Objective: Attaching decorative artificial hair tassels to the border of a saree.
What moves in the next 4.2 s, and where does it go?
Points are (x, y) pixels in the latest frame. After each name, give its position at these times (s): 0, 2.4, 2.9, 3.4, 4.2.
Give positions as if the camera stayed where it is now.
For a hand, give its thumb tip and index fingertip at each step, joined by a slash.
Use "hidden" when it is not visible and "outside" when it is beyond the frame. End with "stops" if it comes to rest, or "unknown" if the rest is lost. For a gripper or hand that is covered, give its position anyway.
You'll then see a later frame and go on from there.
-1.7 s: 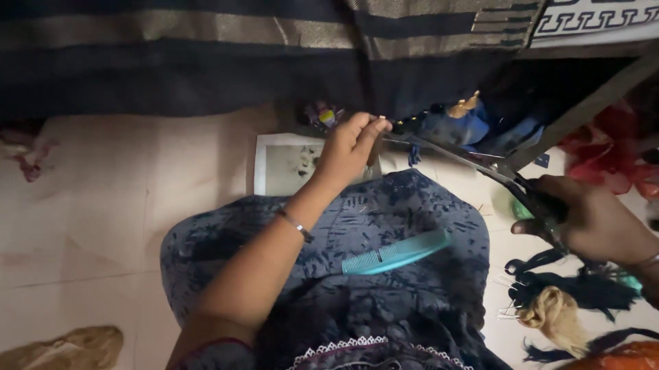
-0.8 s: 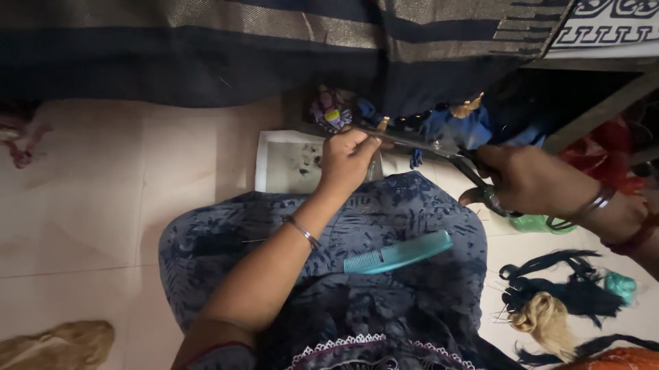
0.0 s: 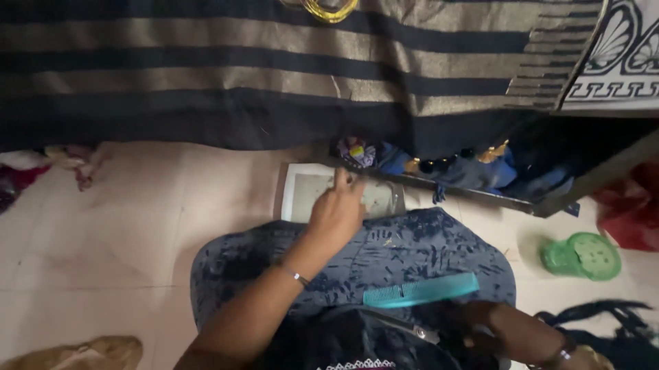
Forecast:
black-handled scissors: (422, 332) hidden (367, 314) stops
teal comb: (422, 291) (422, 291) (422, 291) (422, 291) (396, 287)
left hand: (362, 204)/(363, 182) outside unknown

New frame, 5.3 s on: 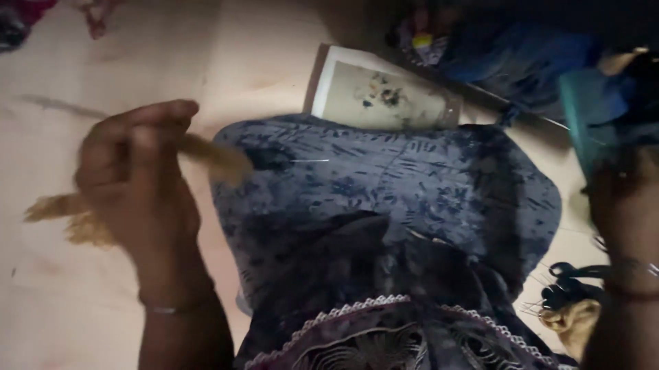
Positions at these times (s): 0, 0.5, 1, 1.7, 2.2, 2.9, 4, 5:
teal comb: (589, 134) (458, 259) stops
golden artificial hair bundle: (209, 156) (445, 199) (573, 224) (614, 199) (521, 189) (515, 160) (500, 131) (494, 137)
left hand: (146, 127)/(158, 122) (440, 206)/(435, 201) (421, 194)/(414, 182) (442, 163)/(425, 161) (543, 72)/(539, 96) (512, 123)/(512, 123) (509, 110)/(488, 135) (515, 98)/(521, 122)
right hand: (602, 164)/(605, 171) (459, 206)/(455, 192) (580, 189)/(567, 185) outside (562, 187)/(564, 176) (533, 139)/(526, 127) (604, 126)/(635, 117) (600, 82)/(611, 87)

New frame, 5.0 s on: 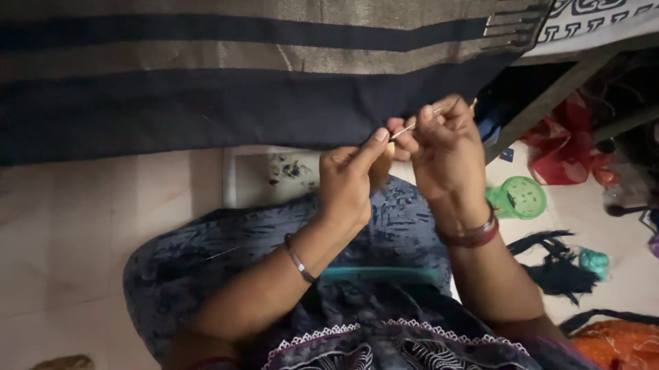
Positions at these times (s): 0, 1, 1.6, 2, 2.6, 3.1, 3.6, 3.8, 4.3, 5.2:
teal comb: (377, 274) (377, 274) (377, 274) (377, 274) (377, 274) (377, 274) (390, 268) (398, 257) (484, 172) (479, 149)
golden artificial hair bundle: (382, 164) (421, 100) (457, 114) (409, 185) (376, 154) (380, 148) (384, 143) (378, 146) (382, 164) (375, 187)
navy saree with gold stripes: (278, 70) (268, 79) (290, 70) (283, 64) (271, 56) (269, 51) (293, 53) (295, 52) (298, 56) (292, 62)
left hand: (381, 133)/(393, 148) (376, 124)/(396, 141) (375, 153)/(379, 150) (377, 144)/(380, 139) (367, 152)/(372, 146) (394, 124)/(390, 137) (391, 115)/(393, 130) (390, 117)/(389, 135) (394, 125)/(397, 139) (389, 127)/(387, 141)
right hand: (429, 108)/(439, 109) (570, 28)/(544, 24) outside/(589, 66) (480, 201)/(471, 200) (396, 112)/(383, 131) (405, 164)/(402, 162) (381, 272)/(373, 249) (391, 265)/(386, 251) (433, 188)/(411, 194) (424, 173)/(412, 166)

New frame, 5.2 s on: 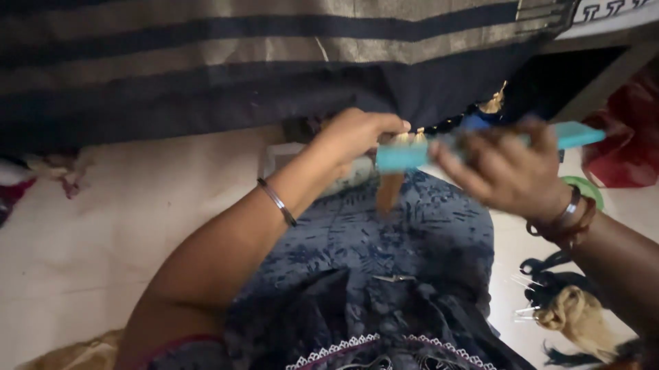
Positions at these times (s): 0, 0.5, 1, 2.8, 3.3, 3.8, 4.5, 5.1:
teal comb: (489, 146) (380, 265) (362, 260) stops
golden artificial hair bundle: (389, 185) (396, 165) (412, 147) hidden hidden (419, 154) (403, 161) (400, 167)
navy saree with gold stripes: (304, 62) (302, 62) (306, 59) (272, 54) stops
left hand: (403, 124)/(402, 138) (400, 134)/(416, 147) (406, 157)/(409, 156) (430, 140)/(428, 142) (431, 129)/(435, 130) (428, 125)/(430, 151) (394, 123)/(400, 133) (401, 129)/(404, 148)
right hand: (438, 171)/(423, 164) (387, 272)/(381, 248) (429, 125)/(422, 136) unknown

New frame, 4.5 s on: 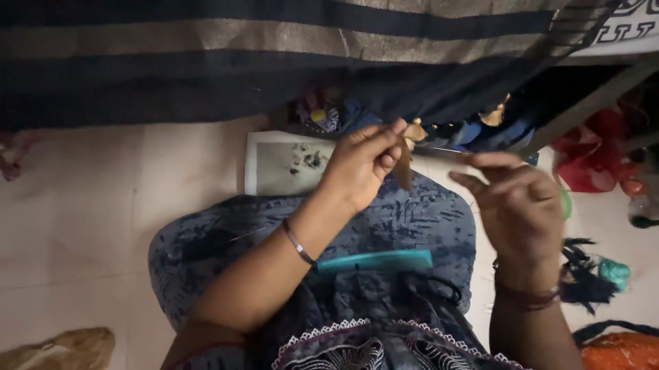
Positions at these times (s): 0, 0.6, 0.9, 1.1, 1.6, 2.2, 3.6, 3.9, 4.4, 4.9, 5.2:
golden artificial hair bundle: (403, 164) (401, 171) (398, 161) (397, 155) (393, 141) (398, 159) hidden hidden hidden (377, 167) (377, 166)
left hand: (396, 126)/(401, 136) (404, 134)/(405, 153) (413, 136)/(420, 145) (407, 140)/(414, 151) (393, 117)/(403, 128) (404, 132)/(405, 149) (417, 152)/(414, 162) (405, 143)/(398, 151) (385, 128)/(384, 124) (388, 140)/(393, 140) (384, 138)/(388, 135)
right hand: (499, 192)/(488, 190) (468, 180)/(475, 156) (429, 197)/(433, 128) (418, 199)/(422, 141) (465, 215)/(459, 219) (503, 179)/(503, 166) (447, 165)/(445, 154) (429, 132)/(419, 127) (386, 107)/(386, 101) (399, 140)/(401, 122) (419, 151)/(411, 141)

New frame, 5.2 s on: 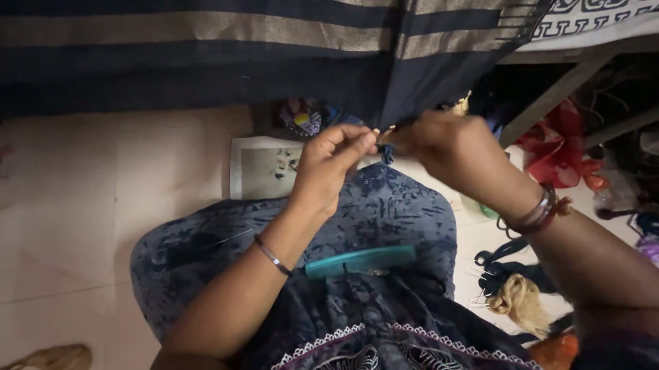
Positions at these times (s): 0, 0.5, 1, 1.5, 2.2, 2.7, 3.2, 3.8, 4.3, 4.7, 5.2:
golden artificial hair bundle: (364, 166) (364, 163) (365, 161) hidden hidden (377, 155) (372, 152) (373, 157) (374, 161) (380, 162) (388, 164)
left hand: (369, 138)/(373, 135) (367, 130)/(370, 122) (374, 134)/(378, 128) (371, 128)/(370, 122) (379, 136)/(376, 130) (355, 116)/(358, 130) (371, 132)/(363, 132) (381, 145)/(377, 140) (378, 143)/(376, 144) (377, 144)/(374, 142) (376, 157)/(379, 153)
right hand: (404, 149)/(396, 140) (378, 109)/(374, 100) (402, 140)/(399, 126) (379, 116)/(375, 101) (395, 126)/(395, 130) (394, 127)/(394, 132) (391, 134)/(392, 136) (394, 146)/(394, 138) (392, 144)/(387, 129) (394, 141)/(391, 131) (407, 123)/(407, 120)

